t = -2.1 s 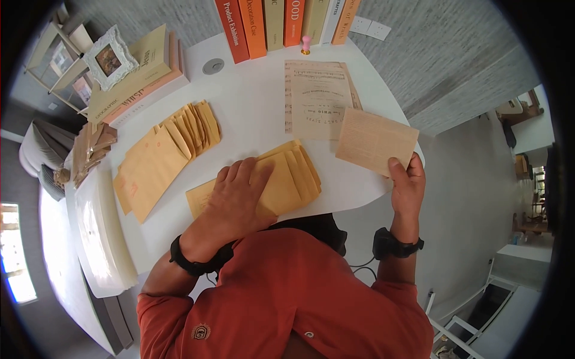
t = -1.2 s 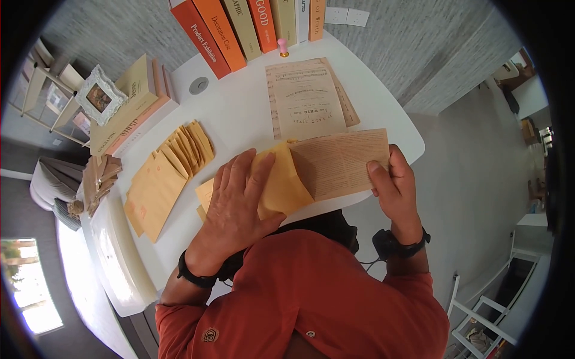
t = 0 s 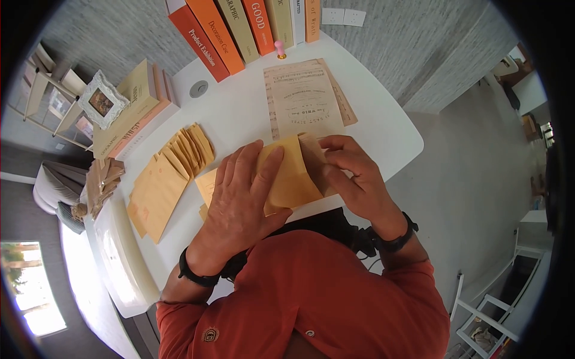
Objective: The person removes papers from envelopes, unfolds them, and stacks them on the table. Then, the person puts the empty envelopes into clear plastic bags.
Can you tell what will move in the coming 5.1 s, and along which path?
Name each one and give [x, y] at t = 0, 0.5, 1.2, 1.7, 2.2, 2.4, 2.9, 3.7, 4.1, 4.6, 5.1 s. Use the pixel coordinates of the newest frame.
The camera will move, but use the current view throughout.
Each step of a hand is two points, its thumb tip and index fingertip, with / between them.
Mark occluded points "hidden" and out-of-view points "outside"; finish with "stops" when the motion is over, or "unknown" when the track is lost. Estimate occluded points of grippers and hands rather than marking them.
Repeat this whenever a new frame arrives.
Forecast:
cream title-page paper: [305, 101] [305, 101] [305, 101] [305, 96] [310, 98] [336, 87] [339, 94] [313, 94] [314, 93] [315, 101] [317, 121]
yellow kraft envelope: [261, 180] [262, 179] [158, 194] [155, 198] stops
left hand: [280, 211]/[281, 150] [280, 212]/[283, 152] [176, 198]/[154, 159] [282, 144]/[285, 127] [275, 140]/[281, 122] [266, 135]/[270, 116] [275, 134]/[282, 119] [264, 121]/[264, 104] [276, 108]/[266, 84] [284, 120]/[284, 98] [280, 124]/[285, 115]
right hand: [327, 167]/[323, 162] [310, 177]/[301, 170] [338, 141]/[337, 132] [328, 96]/[339, 80] [324, 91]/[324, 89] [351, 79]/[348, 79] [357, 85]/[354, 88] [333, 82]/[339, 67] [345, 85]/[358, 62] [346, 107]/[359, 63] [345, 124]/[345, 115]

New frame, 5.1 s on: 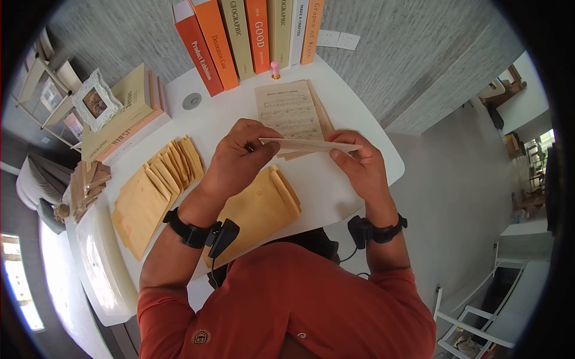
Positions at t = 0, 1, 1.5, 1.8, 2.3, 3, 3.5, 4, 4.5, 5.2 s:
cream title-page paper: [308, 145] [339, 157] [334, 165] [327, 166] [321, 161] [318, 174] [317, 174] [318, 174] [322, 178] [322, 183]
yellow kraft envelope: [252, 213] [244, 212] [246, 206] [244, 206] [249, 209] [249, 200] [257, 197] [253, 198] [259, 192] [265, 187]
left hand: [275, 148]/[280, 139] [262, 238]/[253, 191] [260, 229]/[259, 178] [262, 227]/[257, 174] [250, 188]/[245, 163] [241, 172]/[246, 156] [255, 172]/[257, 158] [266, 179]/[263, 157] [280, 219]/[287, 164] [287, 218]/[306, 164]
right hand: [335, 151]/[335, 142] [359, 167]/[356, 157] [361, 174]/[359, 164] [351, 176]/[349, 166] [344, 172]/[342, 163] [341, 174]/[334, 164] [339, 162]/[333, 160] [338, 163]/[329, 163] [344, 165]/[335, 165] [321, 180]/[320, 177]

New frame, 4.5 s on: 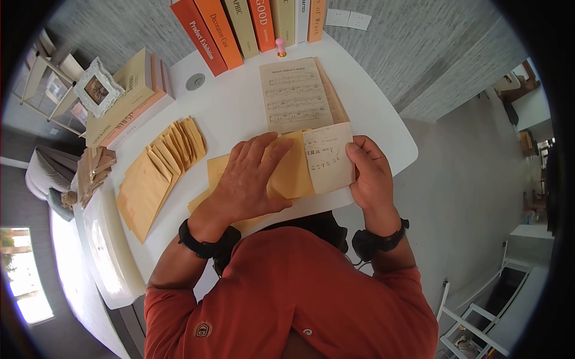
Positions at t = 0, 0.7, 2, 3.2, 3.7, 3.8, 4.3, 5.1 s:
cream sheet music page: [295, 93] [295, 93] [295, 93] [298, 98] [313, 86] [315, 87] [323, 102] [319, 114]
yellow kraft envelope: [261, 172] [268, 167] [144, 183] [147, 188] stops
left hand: [282, 201]/[289, 142] [289, 200]/[309, 141] [162, 196]/[143, 151] [277, 149]/[284, 126] [266, 107]/[258, 96] [271, 104]/[274, 103] [278, 116]/[280, 115] [277, 110]/[265, 82]
right hand: [352, 145]/[342, 144] [327, 160]/[326, 157] [331, 136]/[331, 127] [324, 88]/[329, 85] [335, 90]/[332, 89] [343, 92]/[335, 85] [351, 101]/[344, 93] [341, 122]/[337, 110]

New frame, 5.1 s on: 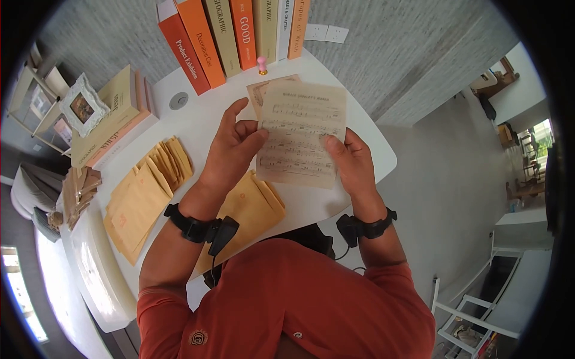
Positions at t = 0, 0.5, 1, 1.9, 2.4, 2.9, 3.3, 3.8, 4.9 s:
cream sheet music page: [302, 133] [304, 144] [313, 160] [317, 158] [354, 146] [324, 180] [309, 172] hidden hidden
tan illustrated sheet music page: [261, 94] [261, 94] [261, 94] [261, 94] [261, 94] [261, 94] [261, 94] [261, 94] [324, 144]
yellow kraft envelope: [239, 217] [239, 217] [239, 217] [230, 219] [229, 201] [230, 198] [237, 195] [227, 196] [135, 214]
left hand: [263, 131]/[250, 104] [269, 145]/[270, 131] [275, 163]/[277, 155] [244, 245]/[234, 199] [235, 234]/[228, 177] [241, 230]/[241, 171] [249, 228]/[249, 169] [240, 231]/[232, 173] [299, 161]/[303, 141]
right hand: [324, 141]/[319, 129] [330, 144]/[323, 134] [336, 163]/[345, 135] [342, 167]/[338, 156] [383, 164]/[379, 148] [355, 176]/[350, 168] [335, 167]/[330, 161] [280, 184]/[273, 176] [401, 179]/[398, 177]

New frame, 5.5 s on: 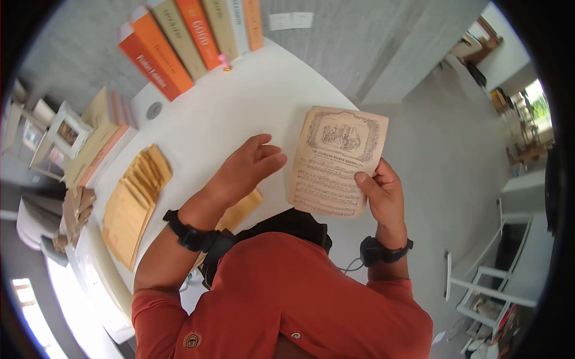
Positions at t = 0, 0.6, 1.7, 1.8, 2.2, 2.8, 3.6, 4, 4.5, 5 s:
tan illustrated sheet music page: [337, 162] [235, 143] [281, 132] [286, 133] [292, 141] [283, 142] [275, 169] [277, 169] [277, 190] [267, 192]
yellow kraft envelope: [232, 216] [232, 216] [215, 210] [217, 211] [217, 214] [216, 217] [216, 216] [215, 215] [215, 215] [205, 214]
left hand: [280, 154]/[271, 139] [206, 151]/[200, 129] [231, 233]/[208, 182] [230, 236]/[210, 186] [230, 239]/[214, 192] [228, 241]/[219, 197] [229, 239]/[217, 193] [229, 239]/[217, 193] [229, 240]/[213, 196] [230, 236]/[213, 186]
right hand: [361, 172]/[355, 158] [267, 141]/[278, 96] [306, 140]/[302, 130] [308, 141]/[305, 131] [315, 146]/[313, 131] [318, 136]/[308, 122] [293, 175]/[293, 167] [296, 178]/[296, 167] [294, 189]/[291, 179] [285, 197]/[281, 185]

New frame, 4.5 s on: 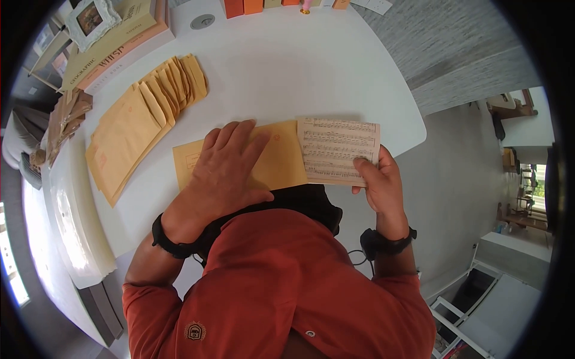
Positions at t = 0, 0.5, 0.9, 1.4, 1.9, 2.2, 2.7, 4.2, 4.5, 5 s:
tan illustrated sheet music page: [338, 153] [338, 150] [346, 158] [345, 157] [355, 144] [357, 140] hidden hidden hidden hidden
yellow kraft envelope: [243, 159] [233, 161] [240, 168] [239, 162] [266, 144] [295, 138] [339, 163] [129, 147] [131, 159] [176, 106]
stack of yellow kraft envelopes: [143, 119] [143, 119] [143, 119] [143, 119] [143, 119] [143, 119] [143, 119] [155, 130] [154, 144] [195, 97]
left hand: [263, 193]/[266, 133] [270, 189]/[279, 120] [272, 191]/[286, 131] [266, 189]/[283, 123] [287, 183]/[316, 112] [306, 179]/[342, 109] [333, 205]/[399, 141] [136, 154]/[125, 118] [137, 159]/[131, 124] [180, 111]/[168, 88]
right hand: [359, 158]/[354, 146] [356, 164]/[354, 148] [363, 174]/[362, 157] [369, 170]/[364, 150] [376, 153]/[368, 137] [377, 146]/[364, 141] [378, 158]/[359, 154] [158, 89]/[175, 72] [176, 129]/[178, 84] [258, 104]/[271, 35]

